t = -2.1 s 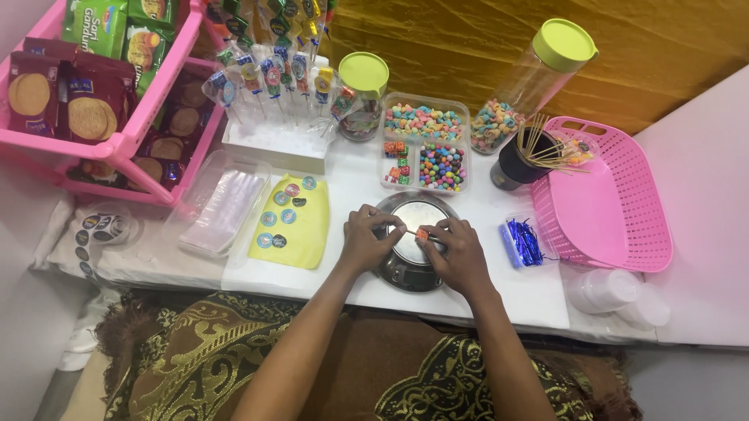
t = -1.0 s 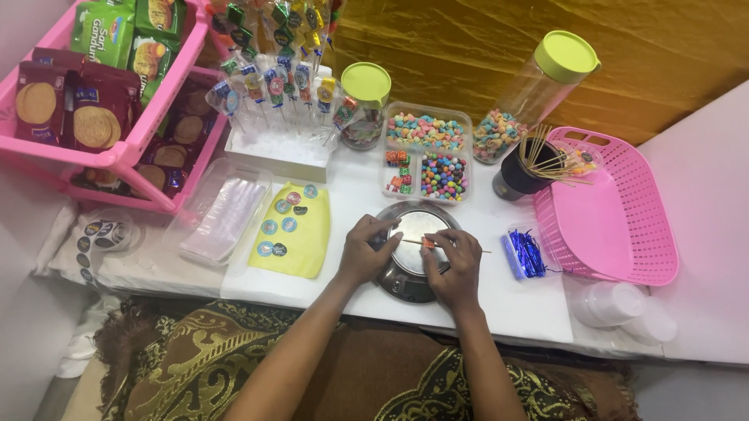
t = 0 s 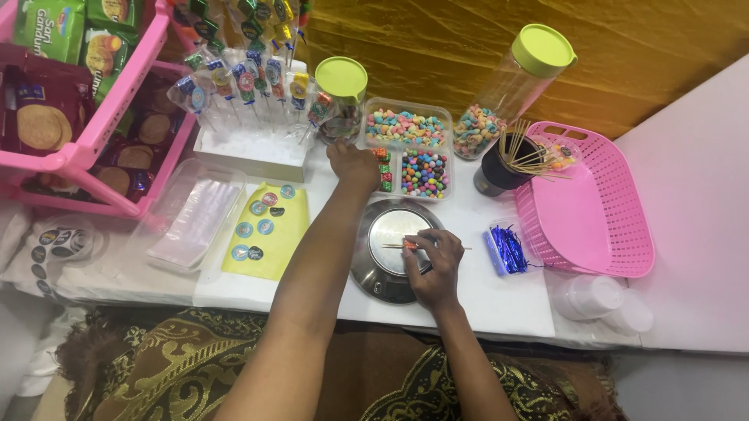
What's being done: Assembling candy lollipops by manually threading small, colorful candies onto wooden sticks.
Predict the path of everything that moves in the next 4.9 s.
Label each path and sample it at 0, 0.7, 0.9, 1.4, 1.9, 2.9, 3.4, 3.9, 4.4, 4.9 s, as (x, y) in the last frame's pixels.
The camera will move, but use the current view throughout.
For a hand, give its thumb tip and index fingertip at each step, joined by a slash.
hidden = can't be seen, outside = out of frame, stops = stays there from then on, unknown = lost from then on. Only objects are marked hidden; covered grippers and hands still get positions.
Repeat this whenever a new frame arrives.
left hand: (364, 171)/(362, 165) (367, 175)/(365, 163) (370, 176)/(367, 160) (381, 238)/(381, 227) (392, 250)/(390, 237) (391, 247)/(385, 230) (391, 244)/(387, 229) (397, 247)/(393, 232) (398, 247)/(394, 232) (392, 242)/(389, 226)
right hand: (403, 249)/(404, 239) (405, 248)/(405, 240) (405, 247)/(406, 239) (405, 247)/(407, 238) (409, 247)/(411, 238) (411, 246)/(413, 236) (410, 246)/(413, 236) (408, 246)/(410, 236) (404, 247)/(409, 231) (451, 241)/(451, 237)

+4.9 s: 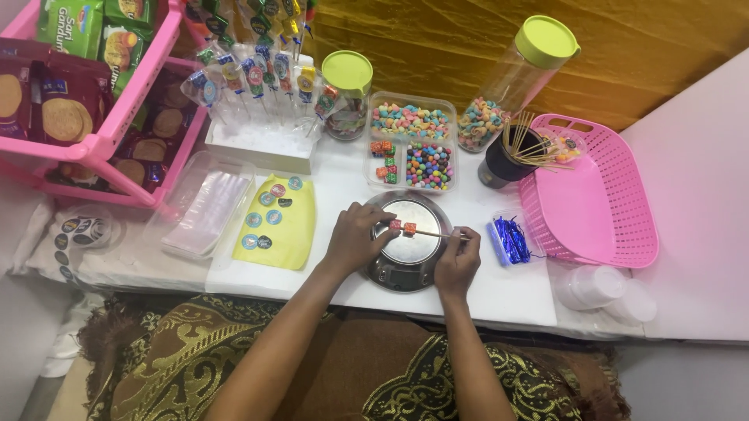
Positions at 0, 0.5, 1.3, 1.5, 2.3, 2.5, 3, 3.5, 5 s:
wooden stick: (431, 234) (427, 233) (427, 233) (427, 233) (427, 237) (424, 237) (415, 238) (415, 238) (422, 246)
green cube candy: (392, 179) (392, 179) (392, 179) (392, 179) (392, 179) (392, 179) (392, 179) (392, 179) (383, 218)
left hand: (398, 233)/(395, 218) (400, 235)/(398, 217) (411, 237)/(407, 223) (412, 234)/(406, 224) (389, 238)/(381, 214) (392, 245)/(385, 223) (376, 225)/(368, 201) (365, 222)/(366, 204) (379, 224)/(377, 210)
right hand: (456, 232)/(456, 229) (451, 231)/(448, 230) (446, 231)/(442, 231) (446, 231)/(443, 232) (451, 229)/(459, 224) (448, 230)/(459, 224) (438, 195)/(443, 190) (396, 180)/(396, 170) (391, 223)/(388, 188)

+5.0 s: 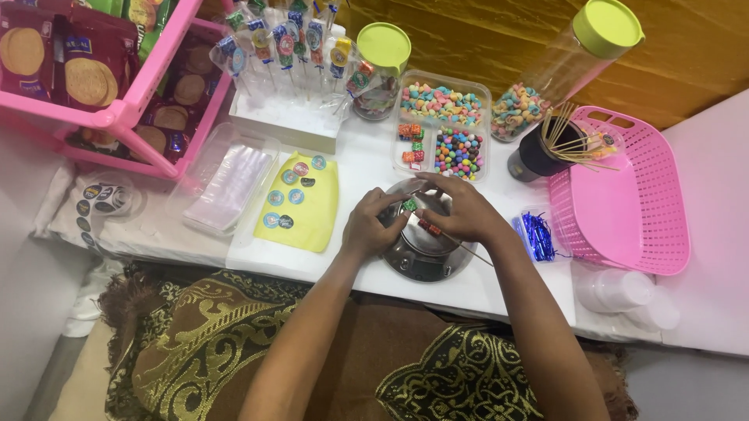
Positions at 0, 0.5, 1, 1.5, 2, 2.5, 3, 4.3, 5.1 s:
wooden stick: (451, 239) (450, 231) (451, 225) (450, 225) (450, 223) (450, 221) (451, 220) (443, 198) (433, 200)
orange cube candy: (434, 229) (439, 226) (438, 220) (439, 219) (440, 218) (441, 218) (440, 217) (438, 206) (437, 207)
pink cube candy: (425, 223) (430, 220) (428, 216) (429, 215) (428, 215) (429, 214) (430, 214) (433, 216) (440, 218)
green cube candy: (410, 206) (411, 210) (416, 212) (417, 212) (417, 211) (418, 210) (418, 212) (426, 225) (445, 228)
left hand: (409, 214)/(407, 199) (416, 219)/(406, 205) (412, 217)/(414, 205) (414, 218)/(414, 205) (415, 217)/(416, 205) (416, 218)/(416, 204) (416, 220)/(416, 204) (415, 224)/(421, 218) (417, 227)/(421, 205)
right hand: (422, 213)/(420, 176) (432, 230)/(439, 219) (431, 224)/(436, 213) (438, 231)/(448, 203) (456, 227)/(457, 223) (450, 227)/(450, 222) (448, 220)/(450, 217) (414, 234)/(435, 193) (428, 223)/(444, 206)

